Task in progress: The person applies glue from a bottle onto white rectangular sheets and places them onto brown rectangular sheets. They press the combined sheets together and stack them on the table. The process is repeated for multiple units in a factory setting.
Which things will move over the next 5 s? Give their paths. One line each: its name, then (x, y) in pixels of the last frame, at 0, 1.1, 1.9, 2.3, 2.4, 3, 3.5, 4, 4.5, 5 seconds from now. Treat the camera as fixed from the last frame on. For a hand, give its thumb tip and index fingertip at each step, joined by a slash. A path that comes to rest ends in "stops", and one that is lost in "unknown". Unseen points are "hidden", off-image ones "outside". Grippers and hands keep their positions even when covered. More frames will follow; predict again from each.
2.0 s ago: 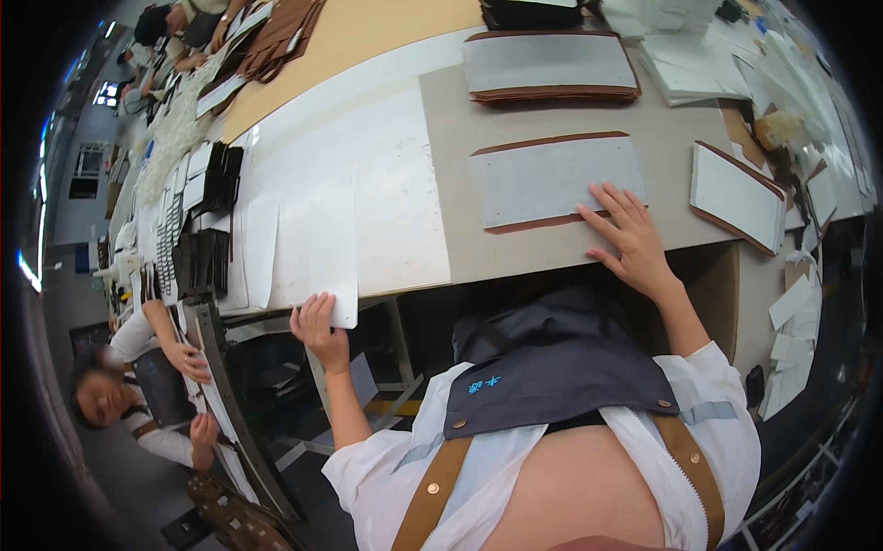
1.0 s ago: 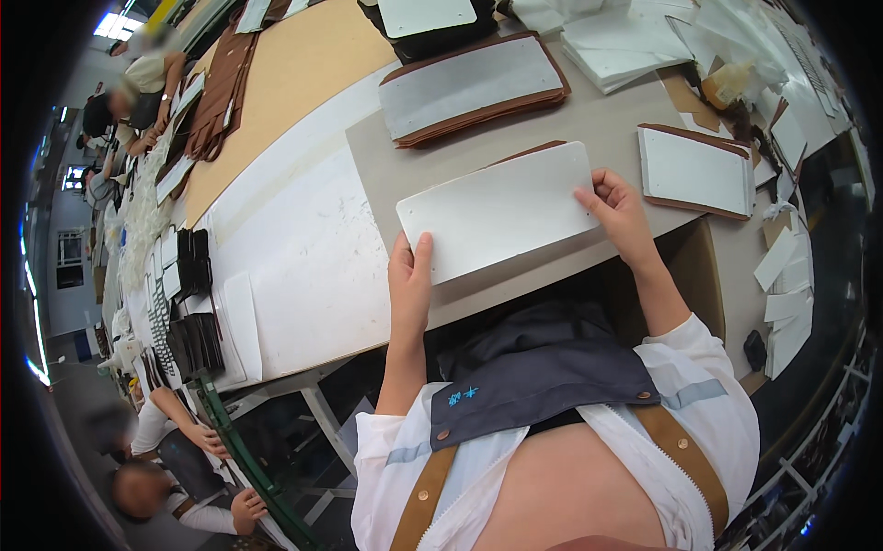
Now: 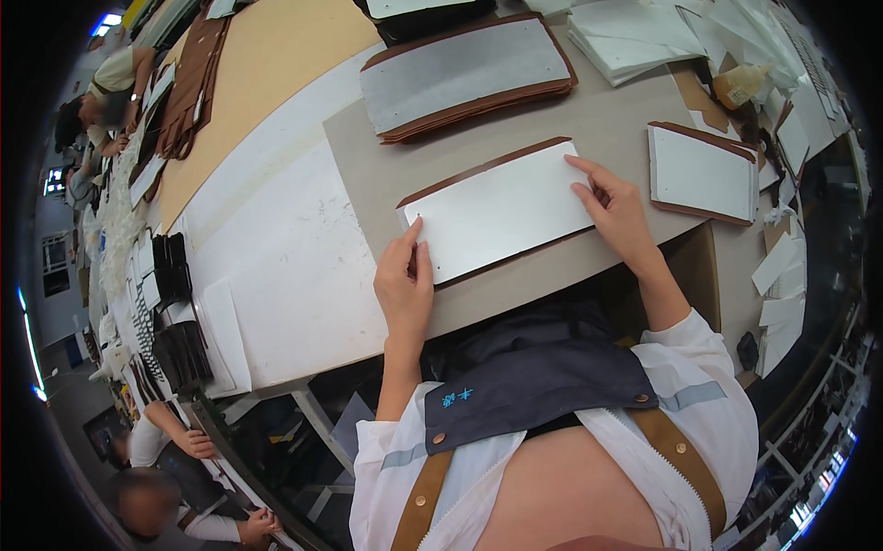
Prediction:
left hand: (422, 246)/(420, 221) (423, 245)/(421, 220) (419, 249)/(418, 224) (419, 249)/(418, 223) (419, 249)/(419, 223) (423, 250)/(420, 223) (468, 228)/(466, 190) (478, 239)/(448, 187) (454, 242)/(416, 193) (480, 205)/(455, 160)
right hand: (576, 189)/(570, 159) (577, 189)/(570, 159) (571, 189)/(566, 159) (572, 187)/(568, 163) (572, 188)/(567, 164) (572, 186)/(564, 159) (518, 206)/(503, 171) (510, 231)/(510, 163) (537, 206)/(560, 139) (565, 214)/(579, 163)

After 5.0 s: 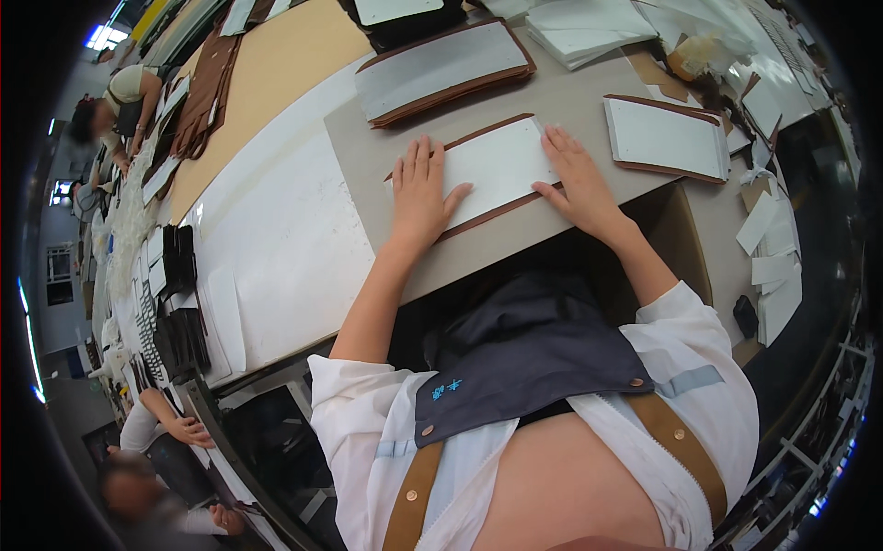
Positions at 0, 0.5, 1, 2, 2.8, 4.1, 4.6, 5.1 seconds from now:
white rectangular sheet: (486, 172) (507, 167) (669, 137) stops
brown panel with grey lining: (483, 175) (512, 167) (668, 140) hidden hidden hidden hidden hidden
brown panel with grey lining: (441, 69) (441, 69) (441, 69) (438, 67) (479, 184) stops
white rectangular sheet: (399, 8) (399, 8) (399, 8) (399, 8) outside (481, 176) stops
left hand: (461, 182)/(436, 143) (453, 142)/(442, 137) (392, 192)/(388, 182) (415, 226)/(407, 206) (396, 63)/(390, 21) (412, 211)/(405, 199) (409, 219)/(405, 198) (410, 220)/(407, 200)
right hand: (538, 185)/(546, 137) (553, 157)/(557, 127) (720, 145)/(733, 135) (480, 87)/(482, 87) (524, 212)/(520, 202) (562, 158)/(556, 156) (555, 169)/(552, 138) (555, 172)/(547, 142)

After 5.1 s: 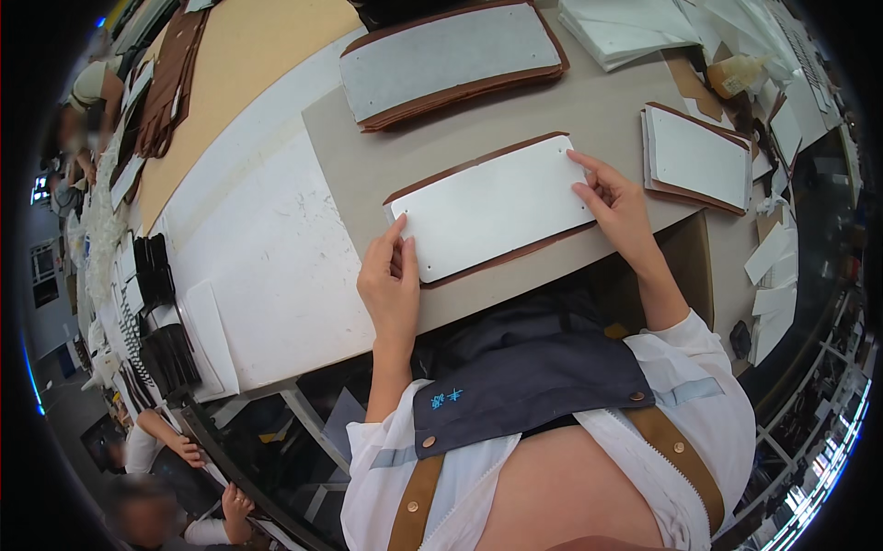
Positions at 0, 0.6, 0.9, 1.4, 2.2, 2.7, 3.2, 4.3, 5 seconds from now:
brown panel with grey lining: (488, 208) (488, 208) (488, 208) (488, 208) (488, 208) (488, 208) (488, 208) (495, 205) (684, 147)
white rectangular sheet: (491, 208) (491, 210) (491, 210) (492, 207) (492, 208) (492, 207) (483, 209) (495, 203) (687, 146)
brown panel with grey lining: (450, 61) (450, 61) (450, 61) (450, 61) (450, 61) (450, 61) (450, 61) (450, 61) (471, 54)
left hand: (408, 241)/(404, 218) (410, 243)/(406, 219) (409, 242)/(405, 218) (405, 242)/(402, 222) (406, 243)/(402, 222) (418, 249)/(404, 217) (421, 220)/(417, 182) (427, 171)/(412, 167) (440, 93)/(425, 63)
right hand: (576, 191)/(570, 155) (577, 189)/(571, 155) (576, 190)/(571, 155) (571, 189)/(567, 159) (570, 189)/(565, 162) (579, 189)/(567, 158) (548, 190)/(533, 155) (578, 160)/(585, 126) (738, 157)/(755, 151)

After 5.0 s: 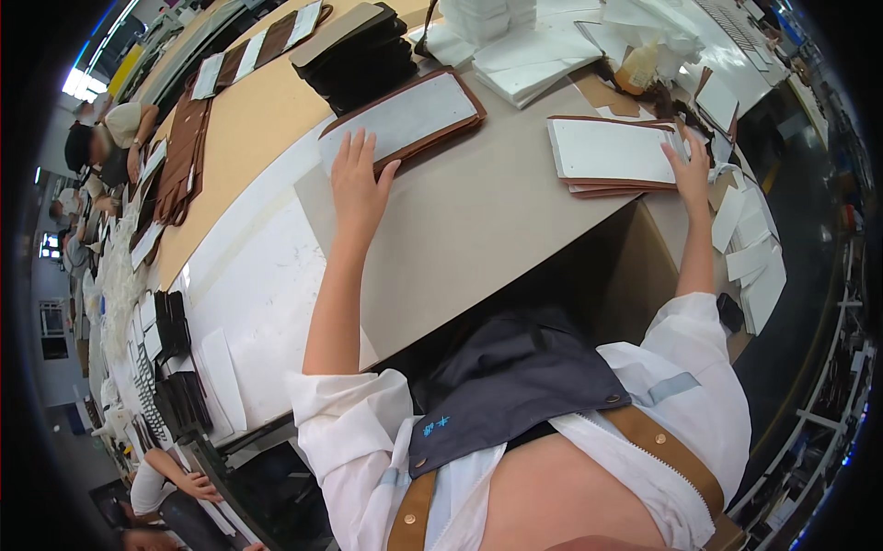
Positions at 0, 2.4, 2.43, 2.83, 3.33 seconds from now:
brown panel with grey lining: (402, 124) (393, 267) (392, 265) (372, 256) (372, 256)
white rectangular sheet: (223, 380) (223, 380) (225, 382) (228, 341) (411, 277)
left hand: (391, 159)/(376, 138) (258, 363)/(231, 352) (251, 373)/(226, 362) (244, 349)/(237, 342) (348, 292)/(342, 274)
right hand: (667, 142)/(683, 130) (485, 289)/(463, 236) (484, 289)/(463, 236) (471, 275)/(453, 220) (488, 230)/(482, 227)

